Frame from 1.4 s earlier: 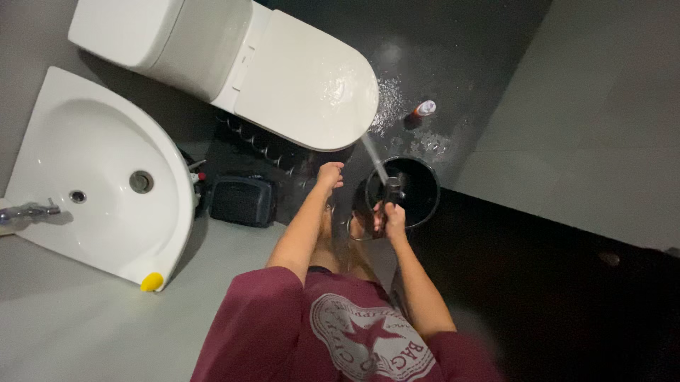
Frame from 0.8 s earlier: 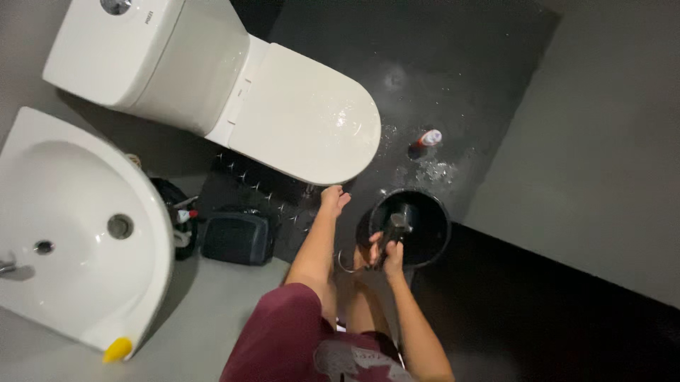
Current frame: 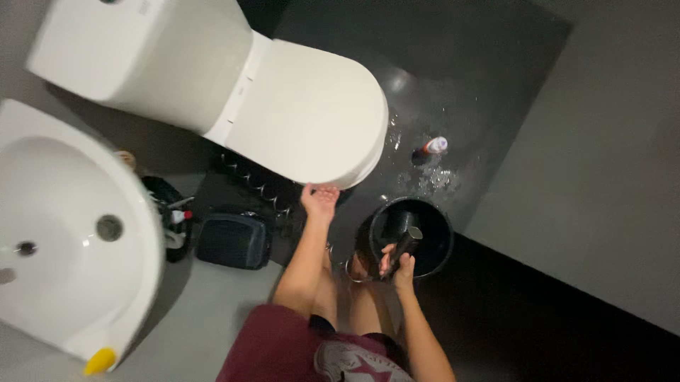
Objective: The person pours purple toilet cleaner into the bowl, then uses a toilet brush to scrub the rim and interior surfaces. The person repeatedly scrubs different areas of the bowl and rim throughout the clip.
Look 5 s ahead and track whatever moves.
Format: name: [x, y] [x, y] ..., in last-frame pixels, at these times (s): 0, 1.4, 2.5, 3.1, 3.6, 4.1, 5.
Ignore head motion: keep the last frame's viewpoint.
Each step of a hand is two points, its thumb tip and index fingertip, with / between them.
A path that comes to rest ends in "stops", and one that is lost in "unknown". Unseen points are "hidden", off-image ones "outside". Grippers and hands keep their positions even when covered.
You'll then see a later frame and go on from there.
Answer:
handheld bidet sprayer: [405, 247] [329, 262] [308, 239] [312, 245] [349, 218] [413, 216] [323, 254]
white toilet lid: [310, 115] [187, 31] [146, 82] stops
left hand: [309, 177]/[324, 178] [164, 110]/[190, 108] [191, 214]/[207, 198] [203, 230]/[218, 217] [214, 226]/[229, 213] [228, 220]/[244, 209] [232, 227]/[244, 216]
right hand: [409, 257]/[385, 251] [326, 299]/[321, 262] [310, 261]/[303, 254] [318, 273]/[308, 266] [349, 234]/[338, 239] [418, 224]/[392, 231] [321, 265]/[317, 275]

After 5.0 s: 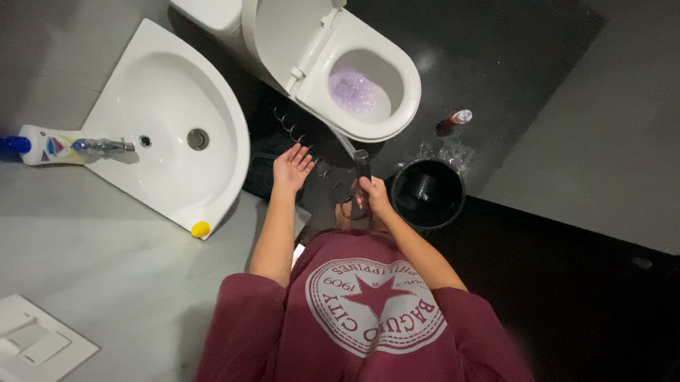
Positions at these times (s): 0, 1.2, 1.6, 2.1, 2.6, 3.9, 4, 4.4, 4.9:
handheld bidet sprayer: [363, 172] [379, 174] [404, 154] [387, 138] [387, 149] [317, 150] [299, 149] [265, 132] [264, 112]
left hand: [291, 149]/[300, 144] [373, 114]/[375, 117] [380, 122]/[394, 130] [382, 149]/[361, 158] [383, 160]/[362, 170] [318, 159]/[313, 142] [307, 150]/[297, 137] [282, 130]/[273, 128] [273, 118]/[259, 109]
right hand: [363, 177]/[355, 188] [377, 186]/[371, 186] [404, 155]/[386, 157] [438, 112]/[416, 102] [404, 104]/[401, 100] [389, 113]/[386, 112] [388, 114]/[384, 114] [375, 95]/[373, 97] [367, 94]/[365, 91]

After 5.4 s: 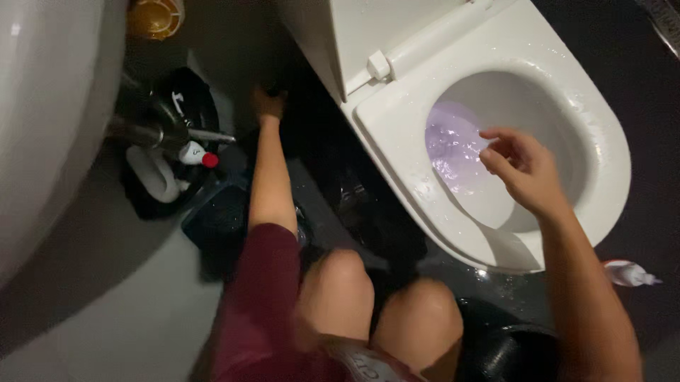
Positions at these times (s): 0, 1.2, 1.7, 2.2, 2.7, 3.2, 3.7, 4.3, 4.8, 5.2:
purple and orange toilet cleaner bottle: [625, 274] [625, 274] [625, 274] [608, 267] [602, 264] outside outside outside [604, 22] outside
left hand: [285, 90]/[267, 80] [290, 97]/[274, 87] [283, 109]/[268, 100] [678, 366]/outside [589, 292]/[598, 288] outside outside outside [560, 279]/[543, 243] [541, 293]/[528, 261]
right hand: [484, 154]/[484, 136] [481, 179]/[482, 162] outside [619, 270]/[656, 276] [606, 258]/[636, 272] outside unknown

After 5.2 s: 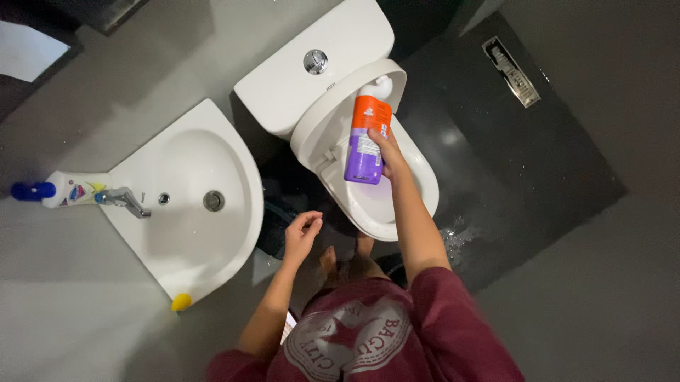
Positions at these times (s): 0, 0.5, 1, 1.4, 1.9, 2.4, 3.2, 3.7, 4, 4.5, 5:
purple and orange toilet cleaner bottle: [369, 133] [327, 177] [353, 135] [328, 169] [324, 185] [358, 132] [387, 126] [348, 157] [332, 178] [375, 123] [329, 185]
left hand: [319, 221]/[320, 215] [307, 223]/[308, 218] [289, 232]/[290, 226] [290, 233]/[290, 227] [285, 238]/[285, 233] [294, 231]/[295, 226] [308, 216]/[309, 211] [313, 215]/[314, 209] [316, 210]/[317, 205] [309, 218]/[310, 213] [305, 221]/[306, 215]
right hand: [370, 131]/[373, 120] [321, 179]/[332, 160] [348, 135]/[361, 121] [320, 173]/[328, 148] [318, 191]/[319, 168] [360, 130]/[360, 120] [394, 118]/[388, 119] [347, 152]/[356, 144] [331, 172]/[335, 161] [379, 117]/[375, 116] [327, 179]/[327, 170]

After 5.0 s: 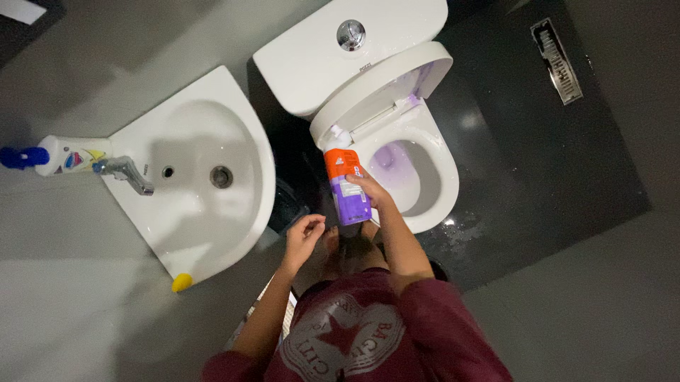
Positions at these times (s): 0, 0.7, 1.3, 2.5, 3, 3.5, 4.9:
purple and orange toilet cleaner bottle: [346, 178] [347, 194] [406, 195] [427, 286] [445, 226] [443, 220] [458, 289]
left hand: [322, 225]/[323, 218] [314, 236]/[315, 229] [316, 252]/[316, 246] [333, 270]/[335, 263] [335, 263]/[337, 256] [334, 264]/[335, 256] [384, 246]/[382, 234]
right hand: [347, 178]/[347, 165] [348, 194]/[348, 176] [407, 187]/[408, 182] [422, 272]/[428, 258] [436, 217]/[442, 200] [428, 221]/[444, 192] [440, 289]/[452, 271]

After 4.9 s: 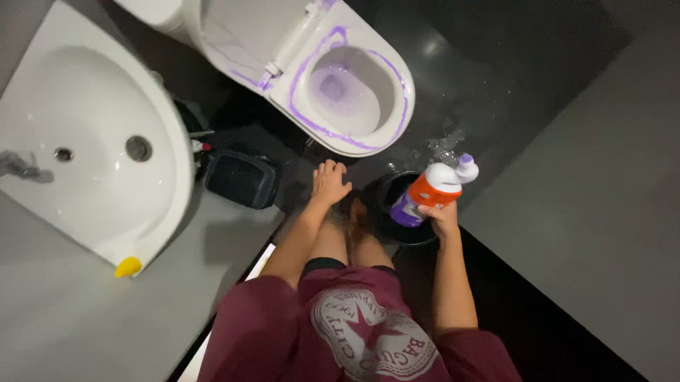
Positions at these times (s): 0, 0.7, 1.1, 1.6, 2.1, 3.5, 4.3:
purple and orange toilet cleaner bottle: [431, 193] [431, 207] [433, 188] [424, 159] [415, 154] [407, 163] [407, 163]
left hand: [349, 184]/[343, 172] [354, 179]/[353, 160] [363, 167]/[362, 157] [354, 154]/[354, 147] [356, 156]/[355, 151] [198, 167]/[196, 169] [187, 172]/[199, 175]
right hand: [420, 208]/[430, 184] [416, 216]/[429, 201] [419, 190]/[438, 183] [412, 153]/[433, 162] [405, 144]/[420, 154] [295, 137]/[296, 125] [272, 143]/[273, 139]

